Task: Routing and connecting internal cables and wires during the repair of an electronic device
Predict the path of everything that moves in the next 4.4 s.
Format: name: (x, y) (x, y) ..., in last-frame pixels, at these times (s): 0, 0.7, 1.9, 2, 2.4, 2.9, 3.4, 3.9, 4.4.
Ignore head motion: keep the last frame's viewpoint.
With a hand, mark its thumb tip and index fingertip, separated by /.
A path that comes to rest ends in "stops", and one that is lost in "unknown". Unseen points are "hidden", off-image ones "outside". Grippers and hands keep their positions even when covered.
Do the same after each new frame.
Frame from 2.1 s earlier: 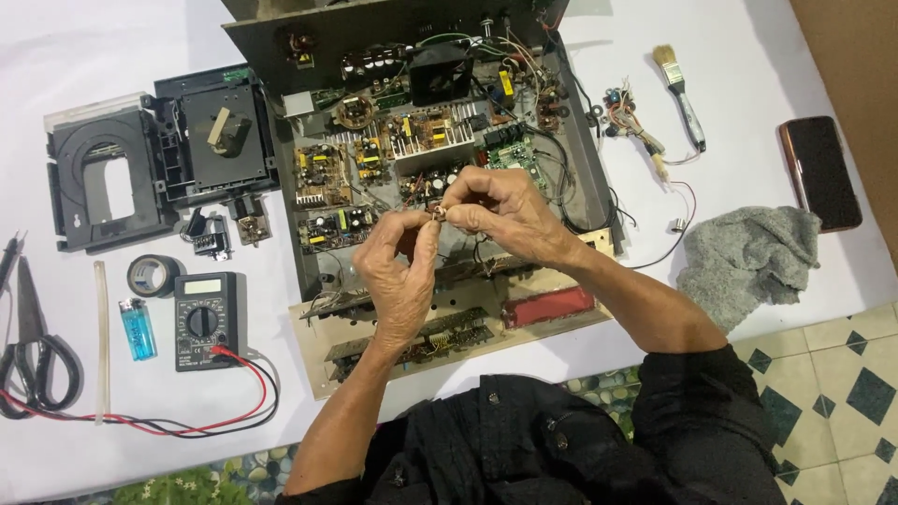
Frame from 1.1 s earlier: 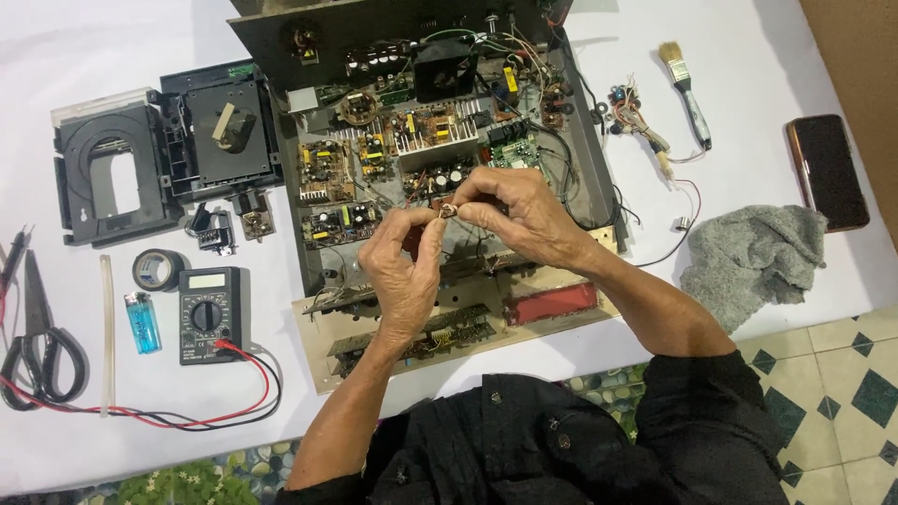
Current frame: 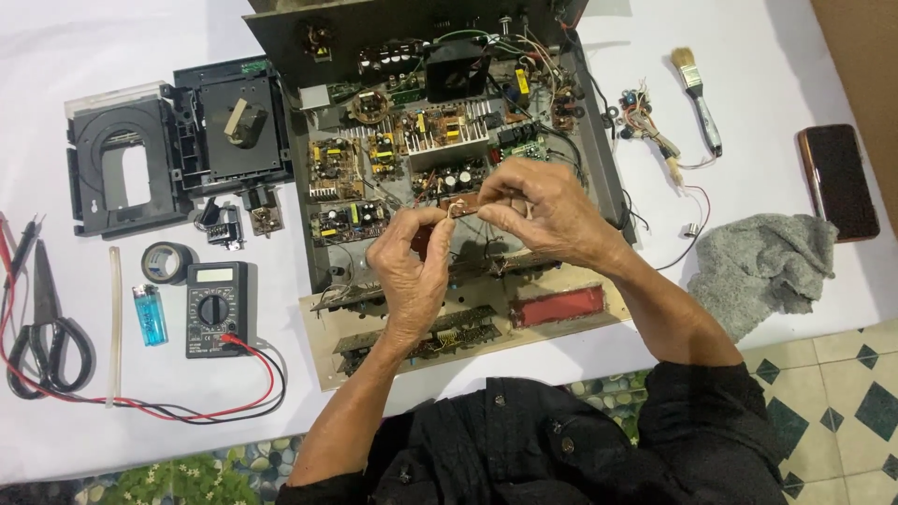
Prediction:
right hand: (481, 206)/(481, 201) (461, 213)/(461, 209) (464, 206)/(473, 206) (455, 214)/(464, 199) (462, 209)/(469, 200) (475, 204)/(484, 221) (472, 207)/(468, 203) (460, 205)/(463, 200) (457, 206)/(472, 205)

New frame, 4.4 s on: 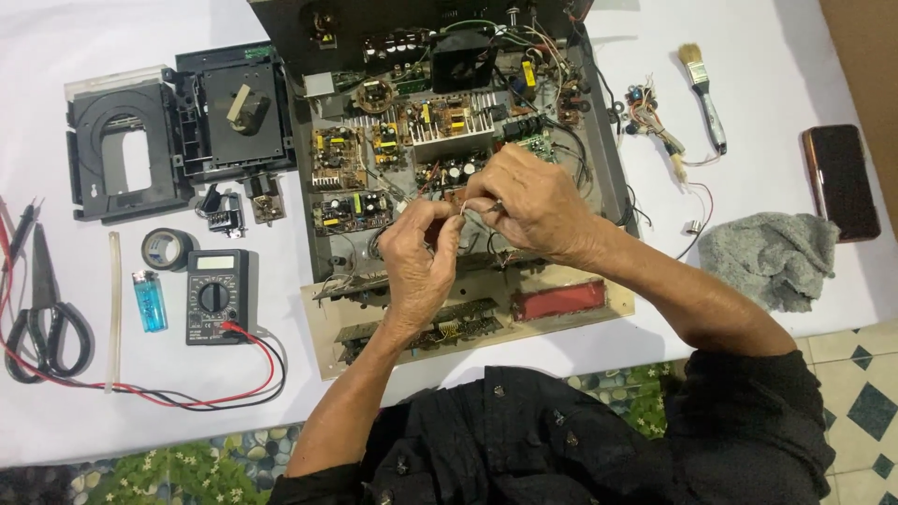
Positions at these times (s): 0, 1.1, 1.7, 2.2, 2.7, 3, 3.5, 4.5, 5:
clear-handled tester screwdriver: (488, 206) (498, 209) (507, 207) (514, 205) (516, 218) (517, 225) (517, 228) hidden hidden
right hand: (464, 197)/(480, 196) (482, 194)/(497, 185) (485, 195)/(488, 193) (490, 207)/(487, 205) (494, 216)/(496, 215) (498, 209)/(503, 199) (492, 207)/(502, 197) (490, 207)/(503, 206) (490, 208)/(513, 210)

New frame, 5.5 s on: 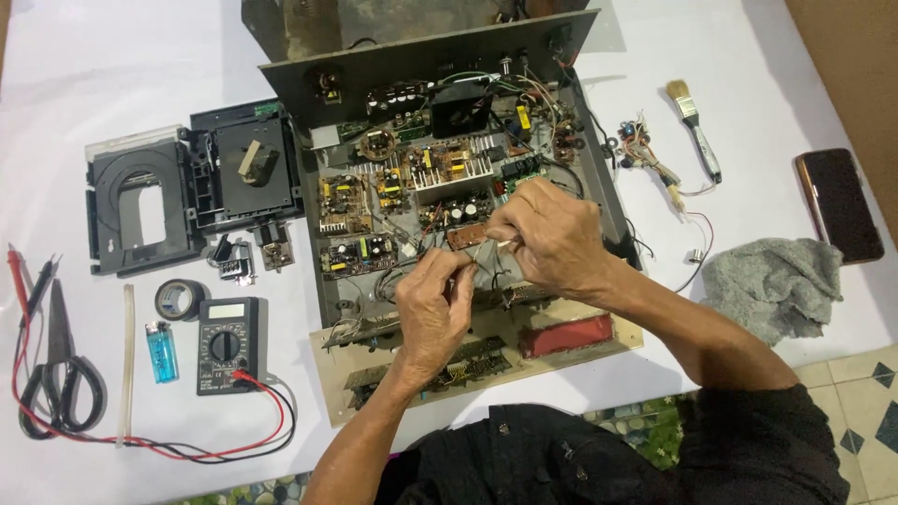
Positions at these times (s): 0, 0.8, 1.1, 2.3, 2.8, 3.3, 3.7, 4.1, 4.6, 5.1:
clear-handled tester screwdriver: (505, 244) hidden hidden hidden hidden hidden (614, 214) (767, 212) (676, 225) (660, 221)
thin cream-colored wire: (477, 255) (479, 247) (478, 243) (472, 237) (474, 249) (481, 258) (475, 253) (483, 255) stops
right hand: (485, 221)/(509, 228) (496, 211)/(510, 218) (494, 225)/(511, 228) (554, 171)/(560, 186) (476, 230)/(478, 232) (479, 244)/(475, 254) (577, 206)/(560, 193) (805, 163)/(772, 143) (663, 170)/(655, 163) (652, 185)/(656, 170)

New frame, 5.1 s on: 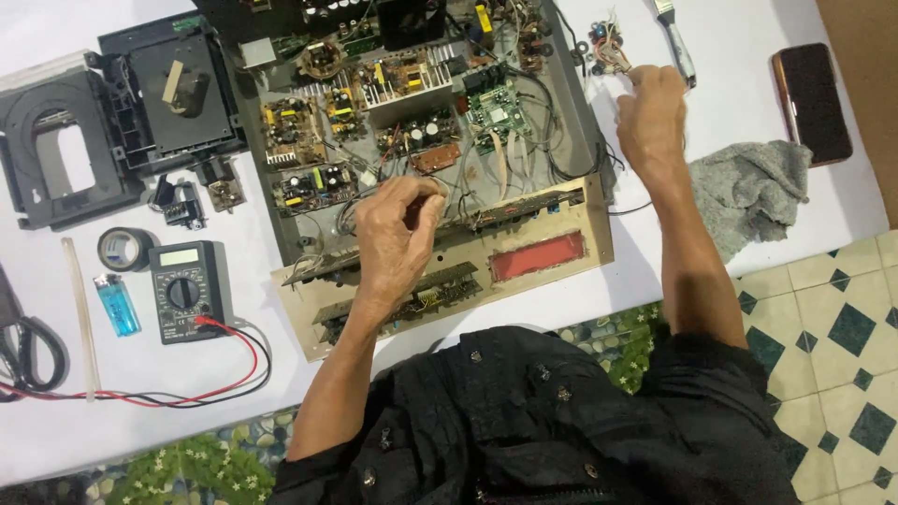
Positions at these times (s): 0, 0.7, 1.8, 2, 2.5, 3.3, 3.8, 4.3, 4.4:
clear-handled tester screwdriver: (638, 135) (608, 127) stops
thin cream-colored wire: (446, 192) (430, 184) (440, 199) (448, 195) stops
left hand: (440, 199)/(443, 196) (415, 181)/(420, 195) (439, 206)/(443, 204) (448, 204)/(450, 202) (454, 202)/(458, 199) (454, 201)/(453, 208) stops
right hand: (629, 96)/(634, 78) (470, 189)/(468, 189) (449, 198)/(450, 192) (453, 199)/(456, 188) (452, 193)/(457, 177) (458, 183)/(459, 177) (465, 187)/(460, 189) stops

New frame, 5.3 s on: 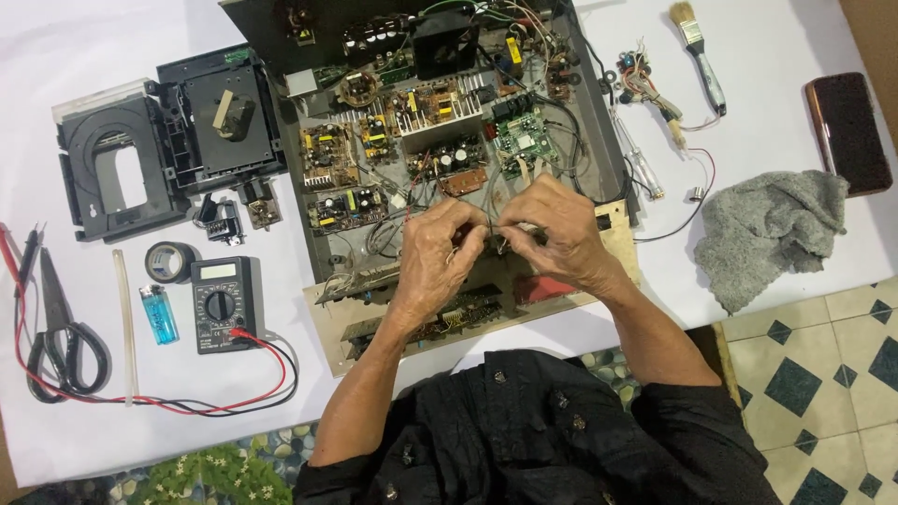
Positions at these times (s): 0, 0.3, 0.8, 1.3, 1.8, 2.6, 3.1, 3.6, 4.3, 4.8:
thin cream-colored wire: (485, 229) (486, 229) (489, 219) (488, 222) (486, 223) (482, 230) (486, 232) (490, 234) (489, 236) (435, 267)
left hand: (484, 227)/(486, 232) (485, 227)/(486, 230) (480, 226)/(484, 227) (481, 225)/(485, 227) (479, 225)/(484, 229) (478, 227)/(480, 229) (480, 227)/(483, 230) (484, 233)/(487, 236) (483, 234)/(487, 233) (444, 218)/(445, 214)
right hand: (501, 222)/(499, 223) (502, 221)/(504, 222) (496, 207)/(500, 207) (500, 213)/(501, 215) (499, 218)/(500, 218) (514, 254)/(519, 234) (502, 247)/(504, 243) (507, 230)/(503, 233) stops

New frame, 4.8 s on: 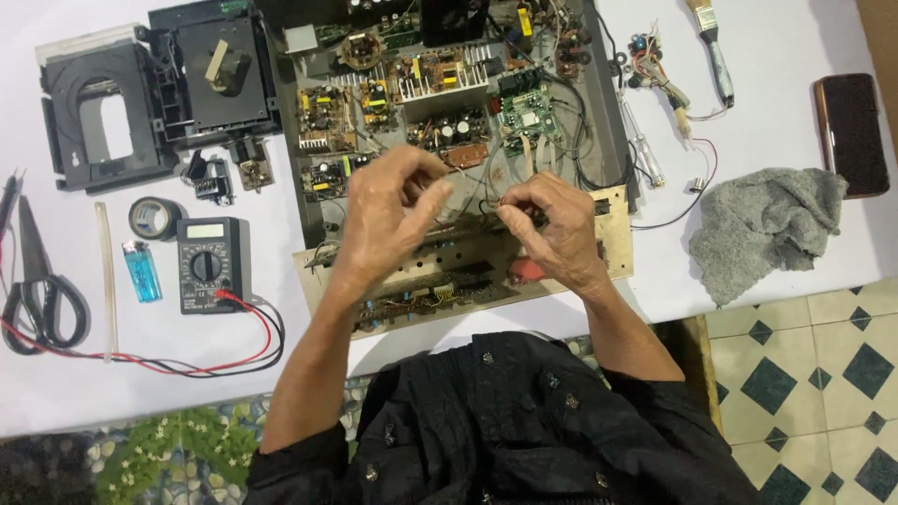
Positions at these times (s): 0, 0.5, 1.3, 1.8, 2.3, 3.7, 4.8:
thin cream-colored wire: (449, 222) (449, 222) (449, 222) (410, 245) (471, 190) (491, 191) (497, 189)
left hand: (443, 183)/(444, 180) (587, 319)/(572, 285) (366, 192)/(361, 200) (381, 217)/(383, 213) (478, 198)/(481, 174) (489, 190)/(484, 201) (483, 194)/(484, 195)
right hand: (501, 201)/(502, 206) (500, 207)/(500, 200) (482, 212)/(485, 196) (416, 231)/(421, 233) (467, 191)/(482, 182) (499, 173)/(496, 183) (853, 108)/(895, 91)

